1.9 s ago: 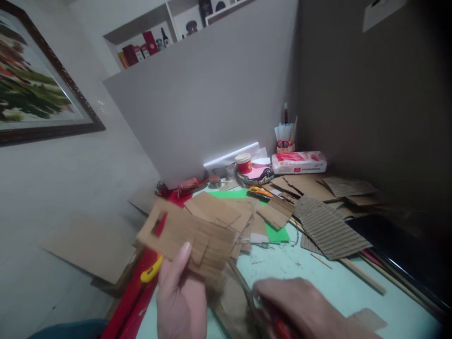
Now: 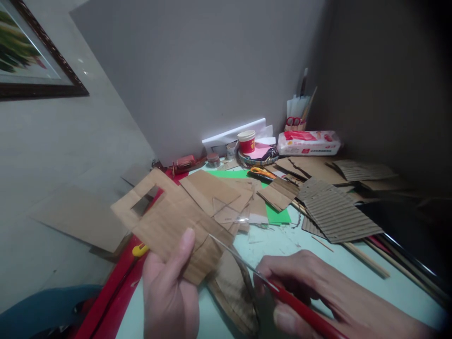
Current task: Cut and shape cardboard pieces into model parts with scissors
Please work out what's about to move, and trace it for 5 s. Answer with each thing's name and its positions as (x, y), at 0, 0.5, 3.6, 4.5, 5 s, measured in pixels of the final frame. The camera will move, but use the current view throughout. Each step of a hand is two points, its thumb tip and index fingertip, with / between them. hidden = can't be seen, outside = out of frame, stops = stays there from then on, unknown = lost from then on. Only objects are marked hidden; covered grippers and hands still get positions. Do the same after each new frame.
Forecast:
cardboard panel with rectangular cutouts: (173, 227) (183, 234) (181, 227) (246, 232) (243, 243)
red-handled scissors: (274, 287) (268, 288) (277, 280) (299, 239) (305, 234)
left hand: (197, 226)/(176, 211) (204, 229)/(182, 208) (190, 220)/(175, 208) (263, 259)/(240, 229) (249, 256)/(237, 242)
right hand: (268, 314)/(264, 306) (253, 316)/(263, 318) (258, 284)/(267, 292) (260, 251)/(272, 232) (270, 240)/(277, 223)

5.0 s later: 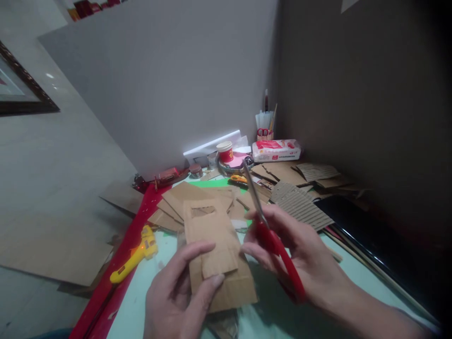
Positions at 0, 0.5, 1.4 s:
cardboard panel with rectangular cutouts: (216, 250) (222, 269) (235, 272)
red-handled scissors: (266, 234) (241, 261) (258, 238)
left hand: (221, 261)/(211, 250) (229, 263)/(231, 258) (209, 255)/(230, 260)
right hand: (240, 243)/(245, 227) (252, 273)/(235, 259) (234, 272)/(238, 233)

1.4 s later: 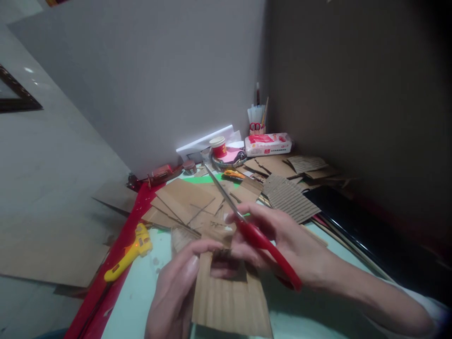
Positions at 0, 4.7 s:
red-handled scissors: (247, 229) (245, 274)
right hand: (224, 262)/(229, 225) (256, 265)/(234, 252)

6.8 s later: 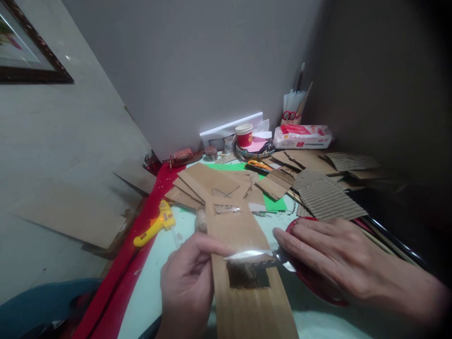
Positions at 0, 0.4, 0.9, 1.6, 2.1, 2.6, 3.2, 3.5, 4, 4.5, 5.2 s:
cardboard panel with rectangular cutouts: (242, 254) (243, 258) (236, 228) (193, 201) (184, 207) (181, 210) (178, 213) (182, 213) (182, 208) (214, 202) (243, 216)
red-handled scissors: (290, 259) (285, 247) (289, 236) (281, 233) (267, 256) (269, 268) (267, 270) (270, 271) (269, 265) (314, 232) (266, 248)
left hand: (232, 252)/(231, 255) (236, 247)/(230, 247) (234, 241)/(223, 234) (215, 226)/(155, 198) (211, 234)/(179, 217) (211, 234)/(179, 222) (216, 233)/(182, 224) (220, 232)/(184, 225) (202, 231)/(179, 221) (222, 236)/(216, 227) (250, 238)/(234, 227)
right hand: (295, 243)/(275, 240) (288, 235)/(273, 230) (293, 222)/(277, 213) (282, 221)/(269, 214) (263, 254)/(266, 258) (253, 280)/(258, 281) (253, 275)/(267, 294) (265, 271)/(275, 292) (274, 257)/(277, 283) (274, 233)/(274, 209) (283, 251)/(261, 245)

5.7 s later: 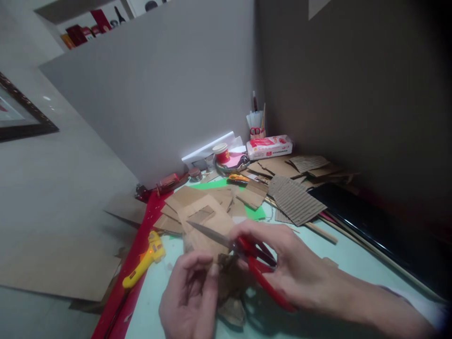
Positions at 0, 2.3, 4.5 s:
cardboard panel with rectangular cutouts: (210, 239) (211, 255) (219, 257)
red-handled scissors: (244, 250) (257, 218) (245, 218)
left hand: (222, 261)/(213, 260) (203, 250)/(205, 281) unknown
right hand: (241, 265)/(233, 262) (247, 224)/(241, 213) (224, 253)/(241, 270)

